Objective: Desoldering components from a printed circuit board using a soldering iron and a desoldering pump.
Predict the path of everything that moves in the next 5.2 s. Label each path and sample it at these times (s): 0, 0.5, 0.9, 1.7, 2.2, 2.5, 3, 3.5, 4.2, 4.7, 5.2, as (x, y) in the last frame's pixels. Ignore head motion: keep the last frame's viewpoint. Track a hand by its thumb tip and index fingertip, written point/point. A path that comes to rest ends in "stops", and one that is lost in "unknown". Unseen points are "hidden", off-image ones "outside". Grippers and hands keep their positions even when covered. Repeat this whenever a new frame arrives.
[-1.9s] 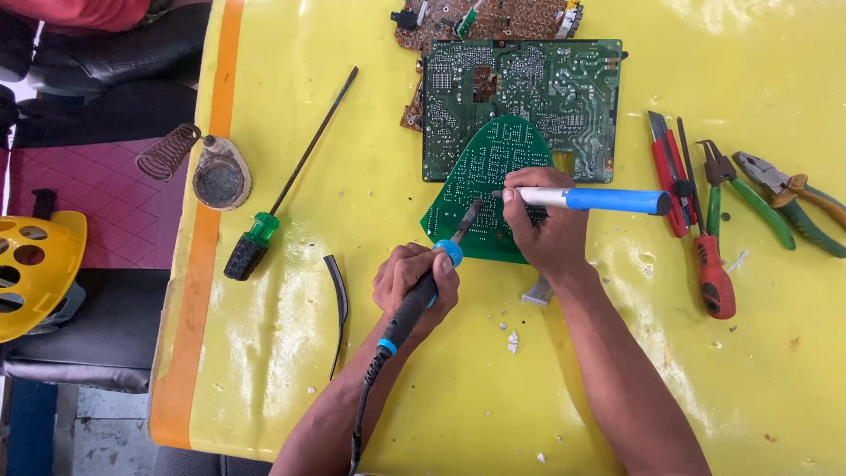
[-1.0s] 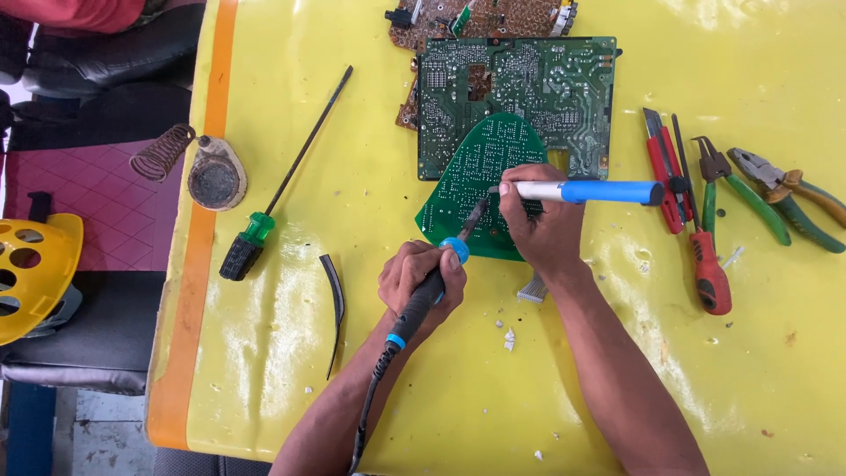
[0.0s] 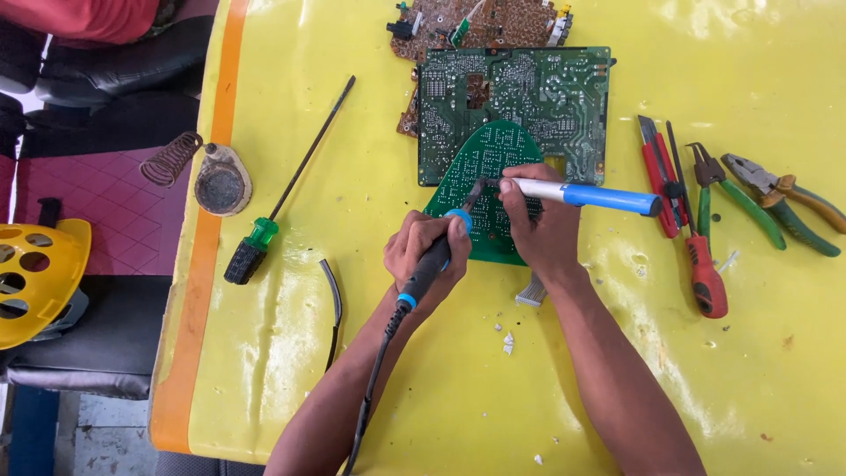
blue and silver desoldering pump: (575, 194) (569, 201) (565, 209) (567, 205) (572, 212) (559, 199) (580, 193) (577, 195) (574, 195) (568, 195) (586, 188)
right hand: (507, 180)/(504, 175) (506, 178)/(504, 168) (516, 181)/(508, 165) (514, 181)/(512, 175) (519, 181)/(518, 167) (508, 174)/(509, 160) (523, 172)/(520, 162) (520, 172)/(519, 165) (516, 179)/(512, 172) (514, 178)/(512, 172) (526, 172)/(524, 169)

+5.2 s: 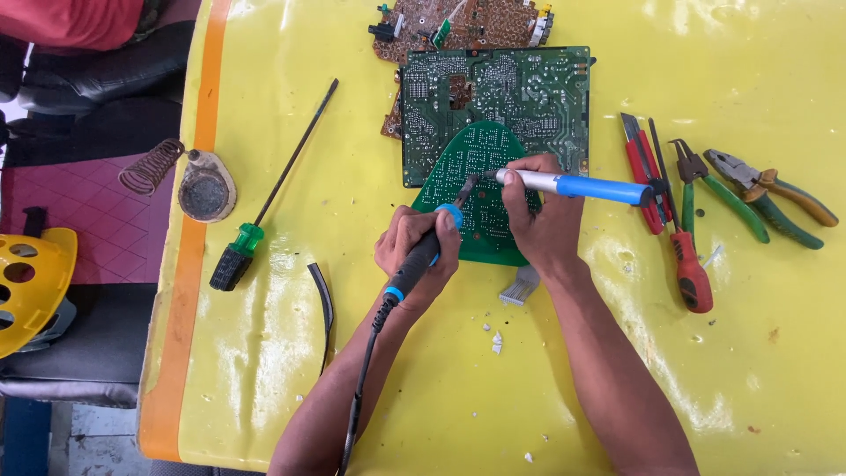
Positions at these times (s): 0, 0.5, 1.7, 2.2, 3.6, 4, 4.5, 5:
black and blue soldering iron: (424, 251) (425, 249) (440, 248) (442, 236) (437, 218) (436, 216) (441, 219) (445, 222)
blue and silver desoldering pump: (568, 185) (590, 179) (567, 188) (572, 181) (558, 187) stops
left hand: (444, 212)/(440, 233) (446, 211)/(441, 229) (460, 211)/(454, 230) (460, 194)/(457, 214) (472, 187)/(456, 189) (468, 186)/(453, 189) (475, 189)/(457, 190) (480, 190)/(464, 193)
right hand: (508, 171)/(508, 167) (531, 167)/(524, 166) (504, 165)/(512, 160) (504, 162)/(513, 158) (509, 160)/(513, 146) stops

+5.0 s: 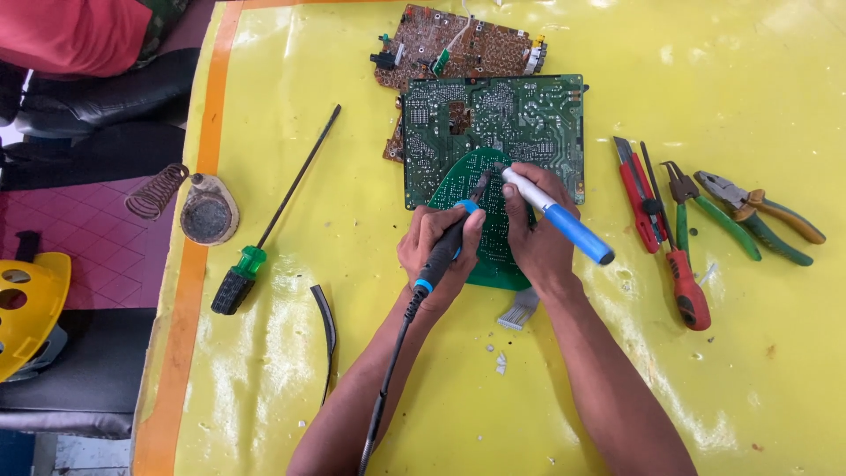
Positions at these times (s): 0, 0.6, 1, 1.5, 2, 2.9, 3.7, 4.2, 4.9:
black and blue soldering iron: (447, 245) (441, 244) (432, 241) (428, 244) (425, 243) (413, 248) (409, 259) (375, 305) (384, 313)
blue and silver desoldering pump: (555, 213) (569, 198) (555, 197) (541, 213) (548, 207) (555, 209) (546, 208) (587, 254) (535, 255)
rounded triangular green circuit board: (485, 219) (485, 219) (485, 219) (485, 219) (485, 219) (485, 219) (485, 219) (463, 228) (464, 221)
left hand: (481, 214)/(464, 217) (471, 210)/(458, 215) (461, 208)/(451, 211) (455, 208)/(447, 217) (449, 204)/(443, 221) (433, 210)/(430, 233) (432, 218)/(425, 245) (395, 266)/(395, 274) (404, 272)/(401, 277)
right hand: (510, 184)/(512, 167) (513, 176)/(513, 163) (499, 173)/(502, 162) (500, 179)/(505, 160) (498, 178)/(500, 164) (498, 187)/(499, 179) (488, 194)/(489, 188) (512, 209)/(510, 181) (473, 232)/(472, 216)

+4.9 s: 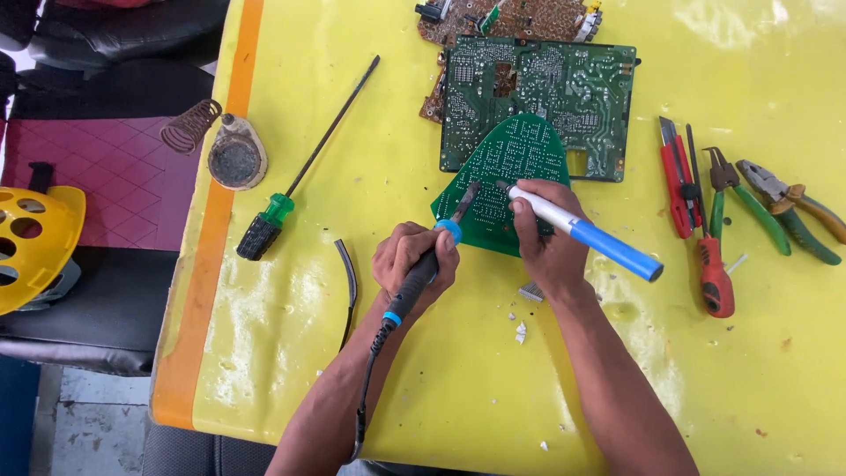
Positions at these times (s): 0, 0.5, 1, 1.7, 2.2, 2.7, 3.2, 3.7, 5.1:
black and blue soldering iron: (422, 274) (423, 271) (422, 278) (432, 281) (436, 280) (431, 278) (437, 280) (438, 280) (446, 281)
blue and silver desoldering pump: (582, 230) (561, 235) (576, 231) (577, 229) (583, 224) (585, 229) (574, 231) (570, 235) (591, 239)
left hand: (446, 235)/(442, 240) (447, 232)/(445, 241) (446, 241)/(444, 247) (457, 247)/(455, 248) (462, 246)/(458, 246) (456, 244)/(452, 244) (464, 247)/(460, 243) (466, 247)/(459, 244) (473, 244)/(470, 245)
right hand: (519, 200)/(518, 184) (507, 205)/(506, 190) (519, 204)/(522, 190) (522, 201)/(522, 188) (521, 199)/(518, 188) (524, 203)/(521, 191) (519, 203)/(518, 191) (517, 203)/(517, 190) (537, 200)/(536, 183)

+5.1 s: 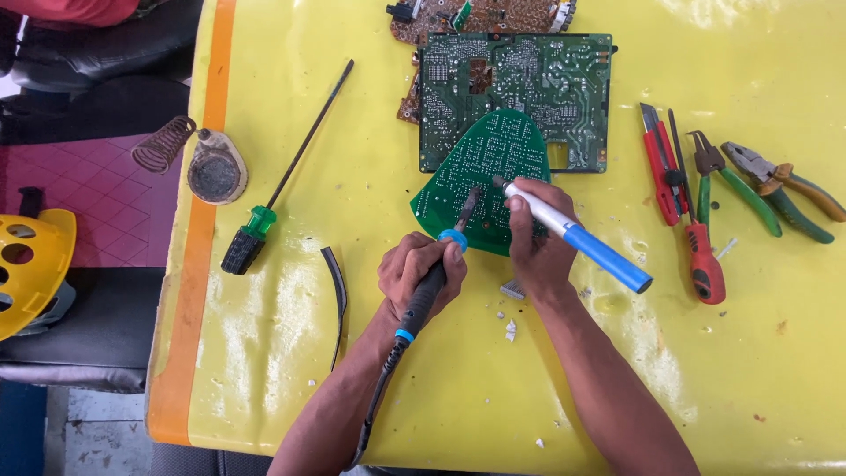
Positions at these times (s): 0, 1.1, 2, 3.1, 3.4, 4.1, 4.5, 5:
black and blue soldering iron: (430, 286) (447, 245) (455, 243) (446, 239) (450, 243) (439, 223) (445, 223) (449, 233)
blue and silver desoldering pump: (574, 234) (604, 196) (588, 185) (580, 198) (576, 202) (591, 184) (582, 190) (576, 192)
rounded triangular green circuit board: (486, 186) (501, 180) (501, 184) (500, 186) (504, 181) stops
left hand: (454, 246)/(452, 247) (470, 203)/(466, 221) (477, 201)/(471, 216) (465, 197)/(459, 216) (471, 201)/(465, 220) (461, 183)/(454, 211) (468, 182)/(461, 209) (468, 191)/(464, 217)
right hand: (517, 198)/(515, 181) (553, 167)/(547, 155) (530, 162)/(532, 152) (523, 172)/(521, 163) (521, 174)/(524, 163) (529, 165)/(525, 158) (531, 162)/(527, 151) (521, 168)/(522, 156)

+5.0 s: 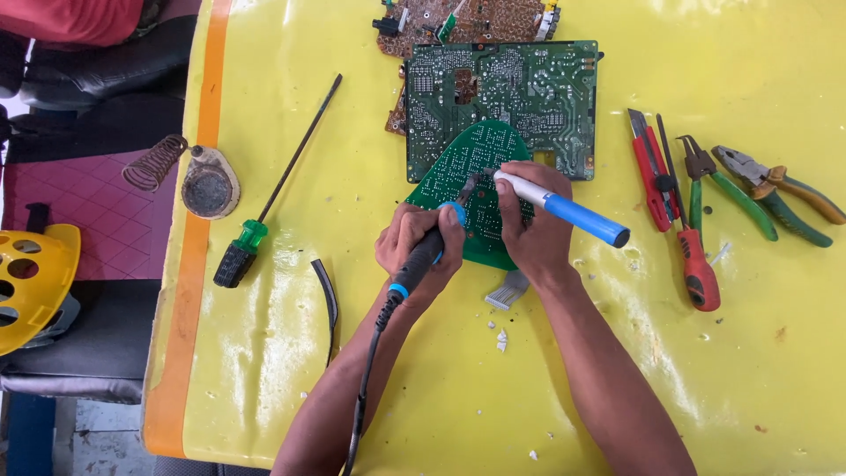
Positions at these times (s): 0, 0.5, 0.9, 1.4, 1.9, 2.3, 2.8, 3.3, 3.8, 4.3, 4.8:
black and blue soldering iron: (427, 250) (423, 247) (411, 237) (408, 233) (411, 238) (416, 238) (408, 232) (416, 239) (422, 243) stops
blue and silver desoldering pump: (555, 205) (555, 208) (551, 205) (545, 211) (559, 203) (559, 202) (562, 211) (572, 200) (572, 199) (578, 204) (583, 195)
left hand: (444, 207)/(441, 233) (441, 203)/(436, 229) (426, 194)/(422, 225) (424, 192)/(420, 222) (426, 196)/(423, 227) (432, 195)/(429, 226) (422, 192)/(418, 222) (435, 197)/(431, 228) stops
right hand: (499, 182)/(501, 170) (494, 185)/(494, 174) (493, 184)/(494, 174) (488, 185)/(491, 170) (498, 186)/(499, 175) (496, 182)/(498, 173) (506, 180)/(510, 168) (512, 180)/(514, 176) (514, 177)/(517, 171) (521, 176)/(520, 168) (521, 176)/(516, 170)

